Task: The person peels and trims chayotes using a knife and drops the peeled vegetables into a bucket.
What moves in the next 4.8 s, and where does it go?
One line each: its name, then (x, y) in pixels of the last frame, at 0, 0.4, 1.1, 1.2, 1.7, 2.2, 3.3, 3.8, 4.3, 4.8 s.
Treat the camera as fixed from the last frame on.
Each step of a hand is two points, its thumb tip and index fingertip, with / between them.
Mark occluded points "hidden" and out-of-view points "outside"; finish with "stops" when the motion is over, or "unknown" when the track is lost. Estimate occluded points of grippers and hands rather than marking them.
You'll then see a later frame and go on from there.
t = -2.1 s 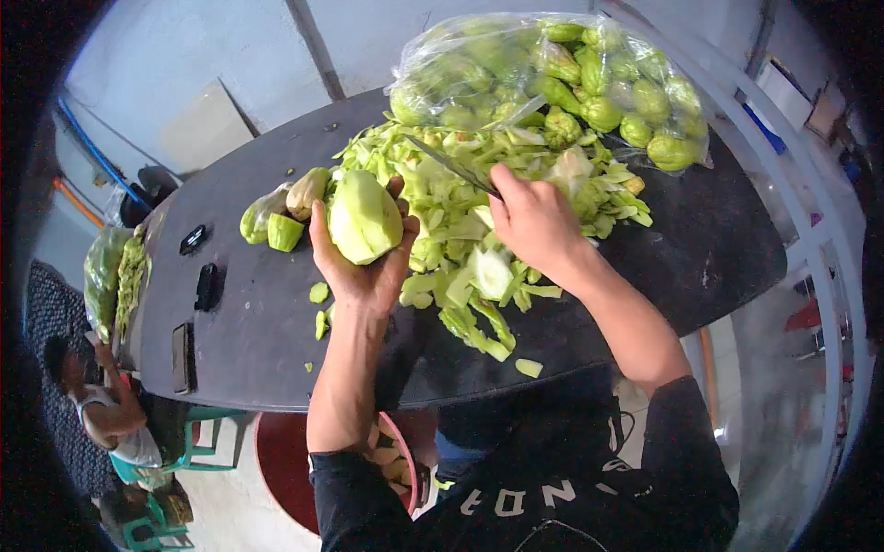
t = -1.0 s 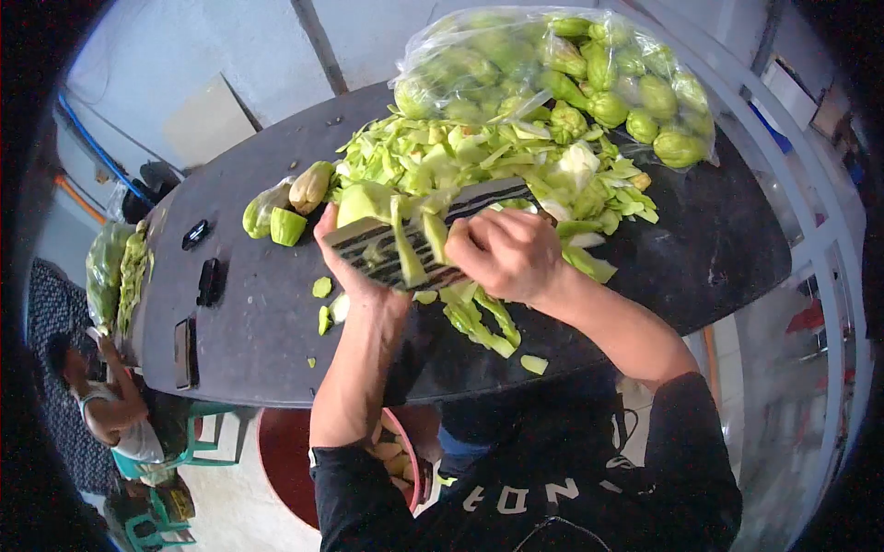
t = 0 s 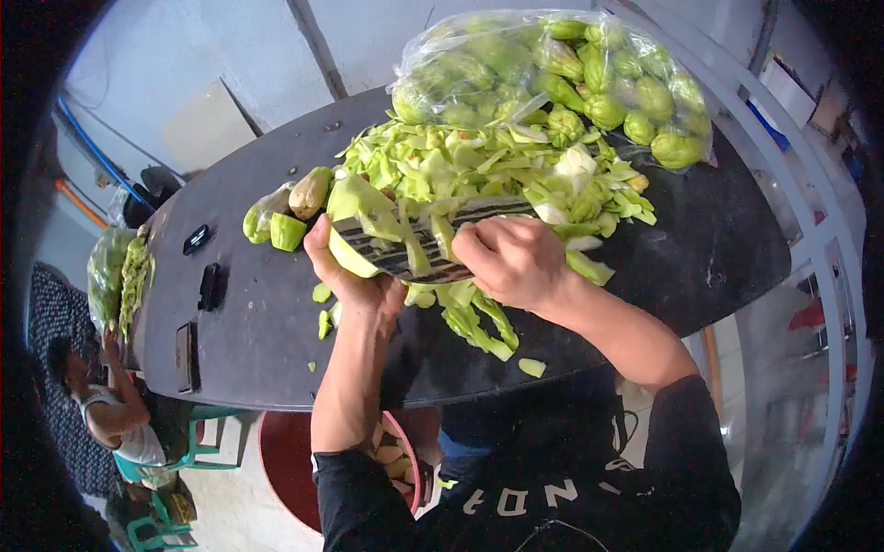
peeled chayote: (359, 221) (365, 229) (390, 232) (387, 228) (367, 217) (362, 219) (359, 222) (384, 229) (366, 213) (373, 211)
striped cleaver knife: (425, 243) (428, 222) (446, 183) (453, 180) (417, 253) (430, 230) (437, 218) (435, 191) (423, 235) (415, 253)
left hand: (315, 217)/(360, 177) (312, 220)/(364, 174) (342, 231)/(400, 179) (339, 224)/(397, 176) (325, 211)/(374, 187) (319, 212)/(370, 184) (313, 220)/(356, 171) (336, 239)/(386, 182) (330, 207)/(379, 180) (332, 215)/(385, 181)
right hand: (469, 243)/(471, 240) (480, 232)/(480, 231) (490, 205)/(490, 201) (499, 199)/(498, 193) (462, 255)/(459, 247) (475, 236)/(477, 233) (483, 226)/(484, 227) (487, 208)/(485, 202) (470, 239)/(470, 235) (465, 248)/(465, 243)

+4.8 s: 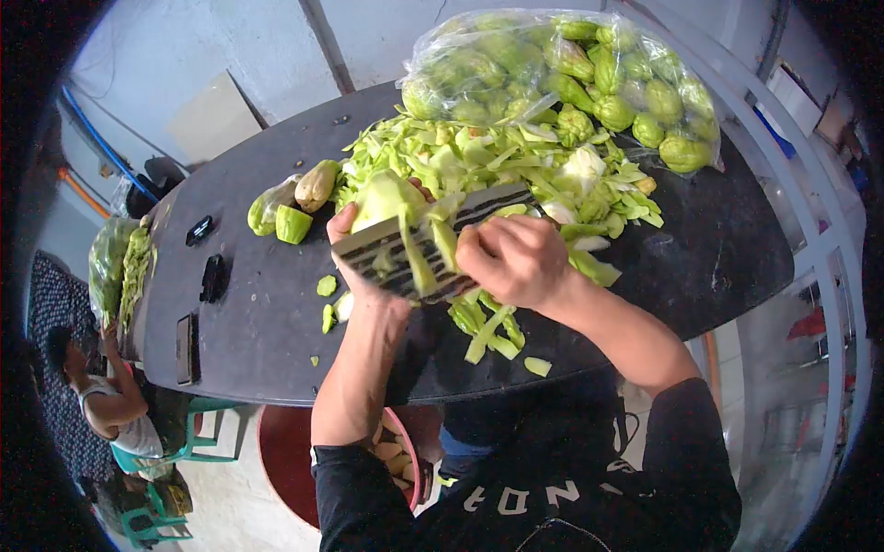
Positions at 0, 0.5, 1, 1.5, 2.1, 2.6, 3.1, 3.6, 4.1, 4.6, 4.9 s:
peeled chayote: (384, 204) (379, 196) (391, 221) (399, 217) (391, 205) (389, 217) (395, 226) (385, 209) (384, 189) (383, 202) (385, 198)
striped cleaver knife: (425, 248) (431, 242) (449, 201) (464, 169) (428, 245) (455, 193) (445, 197) (456, 174) (427, 239) (449, 191) (441, 220)
left hand: (342, 207)/(397, 175) (337, 208)/(383, 169) (346, 216)/(394, 176) (354, 218)/(409, 166) (350, 198)/(396, 179) (347, 205)/(389, 173) (354, 202)/(400, 173) (344, 187)/(400, 172) (345, 194)/(395, 176) stops
right hand: (476, 244)/(476, 240) (483, 242)/(486, 243) (494, 215)/(496, 215) (516, 198)/(516, 182) (477, 248)/(477, 238) (504, 206)/(502, 205) (503, 211)/(502, 209) (508, 202)/(505, 189) (475, 242)/(474, 236) (497, 207)/(500, 208) (489, 225)/(492, 227)

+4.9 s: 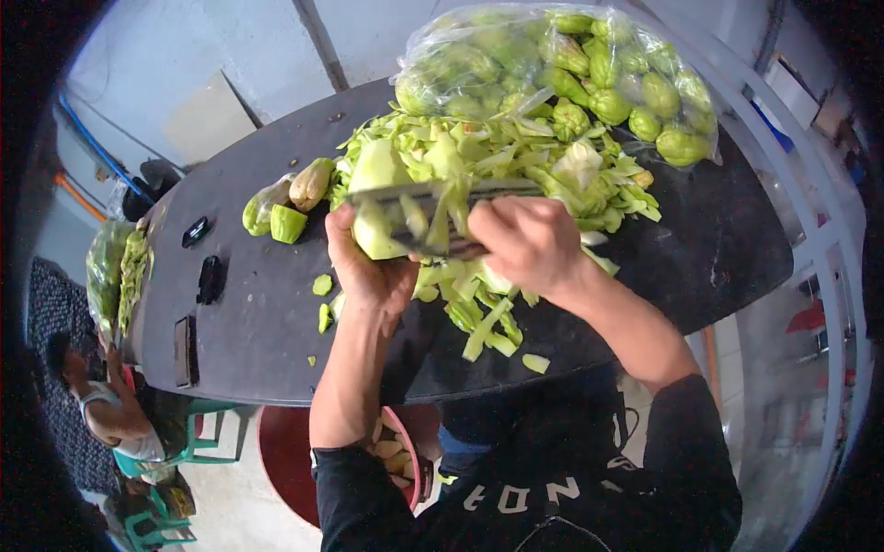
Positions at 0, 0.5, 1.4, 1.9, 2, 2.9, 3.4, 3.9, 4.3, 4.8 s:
peeled chayote: (378, 196) (392, 206) (369, 196) (366, 192) (359, 205) (375, 197) (388, 202) (404, 213) (368, 209) (367, 214)
striped cleaver knife: (435, 217) (463, 151) (412, 242) (422, 226) (442, 194) (431, 219) (456, 160) (462, 159) (425, 242) (414, 258)
left hand: (340, 198)/(381, 181) (348, 206)/(415, 184) (324, 202)/(376, 180) (323, 201)/(368, 177) (323, 194)/(356, 167) (335, 197)/(383, 171) (346, 192)/(392, 169) (363, 195)/(417, 178) (319, 201)/(372, 174) (321, 203)/(377, 178)
right hand: (484, 222)/(487, 223) (506, 186)/(505, 176) (459, 242)/(456, 238) (461, 235)/(462, 223) (481, 211)/(481, 200) (480, 227)/(478, 223) (506, 189)/(507, 183) (504, 192)/(505, 177) (472, 246)/(471, 236) (463, 256)/(460, 248)

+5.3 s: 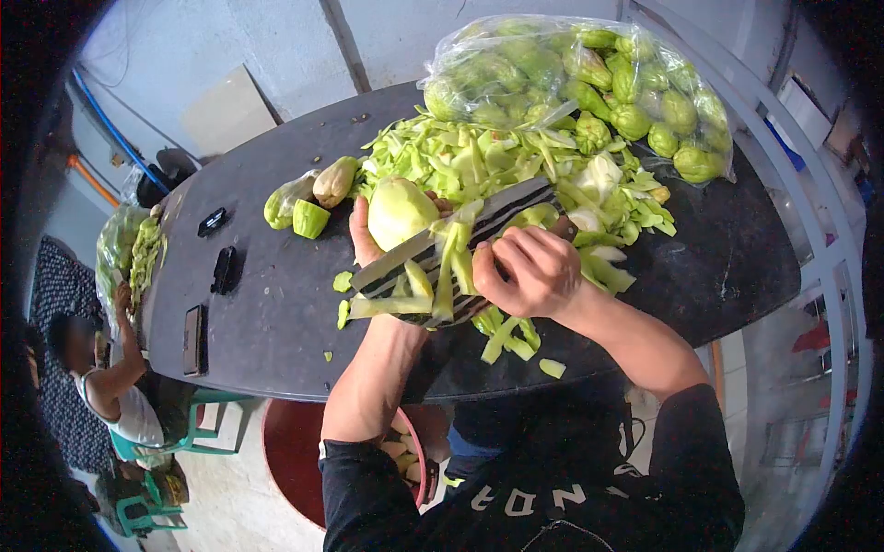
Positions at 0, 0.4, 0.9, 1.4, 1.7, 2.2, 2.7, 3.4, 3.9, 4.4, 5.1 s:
peeled chayote: (401, 214) (395, 216) (398, 205) (400, 215) (403, 222) (405, 210) (412, 168) (434, 110) (455, 106) (465, 101) (452, 99)
striped cleaver knife: (442, 259) (458, 223) (447, 247) (463, 225) (464, 215) (486, 163) (486, 120) (487, 111) (506, 117) (537, 121) (523, 125)
left hand: (348, 202)/(408, 187) (346, 199)/(394, 182) (354, 201)/(402, 172) (354, 196)/(411, 165) (354, 203)/(412, 168) (365, 186)/(418, 170) (375, 142)/(400, 145) (398, 80)/(423, 75) (420, 72)/(448, 72) (427, 74)/(456, 59) (413, 63)/(435, 60)
right hand: (488, 260)/(490, 255) (502, 233)/(501, 224) (502, 255)/(496, 242) (511, 238)/(508, 231) (512, 228)/(513, 227) (528, 206)/(534, 188) (530, 162)/(538, 156) (505, 157)/(517, 160) (516, 158)/(529, 167) (536, 162)/(545, 177) (527, 169)/(539, 181)

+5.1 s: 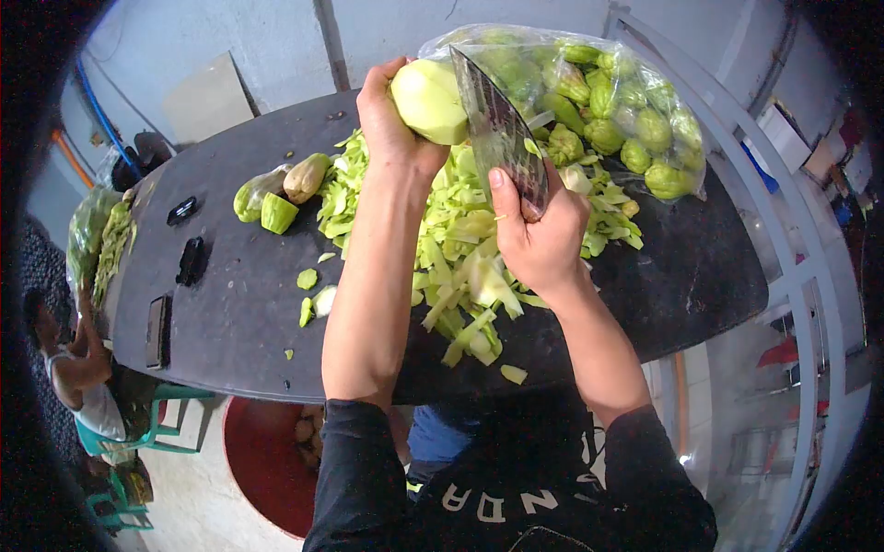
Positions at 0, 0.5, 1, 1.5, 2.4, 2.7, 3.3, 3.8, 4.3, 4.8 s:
peeled chayote: (430, 101) (411, 105) (419, 105) (438, 106) (465, 110) (467, 106) (507, 110) (518, 117) (511, 132) (525, 95)
striped cleaver knife: (497, 130) (475, 145) (479, 141) (502, 136) (540, 139) (541, 133) (554, 131) (532, 159) (513, 197) (503, 182)
left hand: (396, 62)/(417, 60) (388, 53)/(408, 53) (390, 46)/(409, 46) (397, 48)/(420, 50) (453, 85)/(466, 62) (466, 78)/(472, 62) (506, 87)/(502, 79) (520, 88)/(515, 82) (486, 73)/(514, 86) (445, 79)/(514, 100)
right hand: (498, 173)/(509, 185) (479, 188)/(493, 205) (480, 186)/(487, 187) (486, 185)/(498, 196) (506, 174)/(511, 198) (514, 167)/(521, 192) (523, 166)/(530, 186) (513, 169)/(519, 175) (515, 191)/(515, 167) (509, 178)/(511, 174)

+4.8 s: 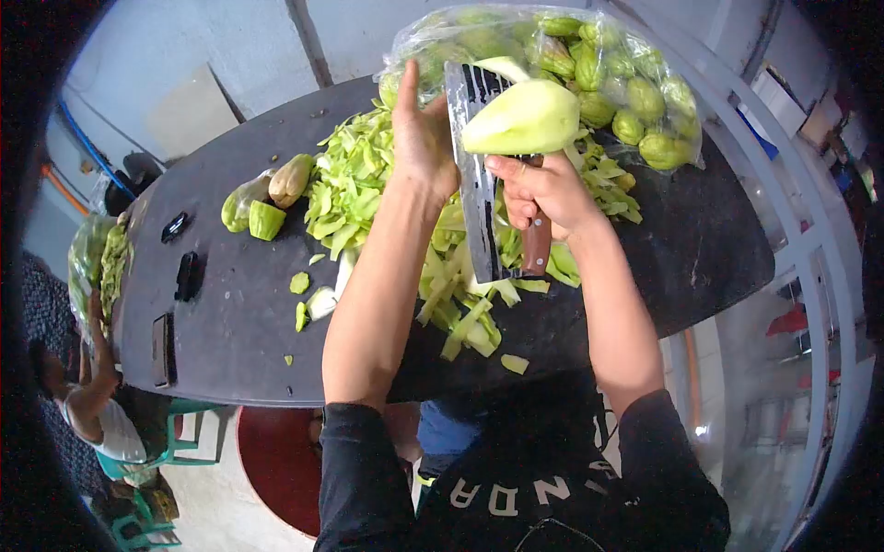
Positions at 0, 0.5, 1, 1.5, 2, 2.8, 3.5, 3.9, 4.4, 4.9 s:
peeled chayote: (500, 72) (415, 113) (402, 114) (399, 137) (378, 140) (371, 142) (433, 152) (438, 155) (439, 165) (364, 151)
striped cleaver knife: (483, 166) (540, 174) (590, 118) (472, 173) (472, 174) (469, 175) (483, 152) (485, 153) (480, 156) (441, 177)
chayote half: (522, 119) (552, 123) (559, 132) (567, 140) stops
left hand: (412, 65)/(490, 78) (360, 97)/(409, 89) (328, 126)/(373, 112) (362, 140)/(390, 112) (335, 122)/(373, 104) (325, 120)/(367, 98) (391, 120)/(427, 108) (398, 123)/(434, 112) (405, 124)/(440, 119) (313, 155)/(346, 124)
right hand: (489, 162)/(492, 156) (542, 137)/(544, 144) (586, 110)/(592, 122) (489, 163)/(500, 180) (490, 167)/(506, 188) (485, 171)/(505, 189) (495, 150)/(512, 177) (495, 158)/(508, 175) (488, 157)/(505, 187) (458, 206)/(463, 201)

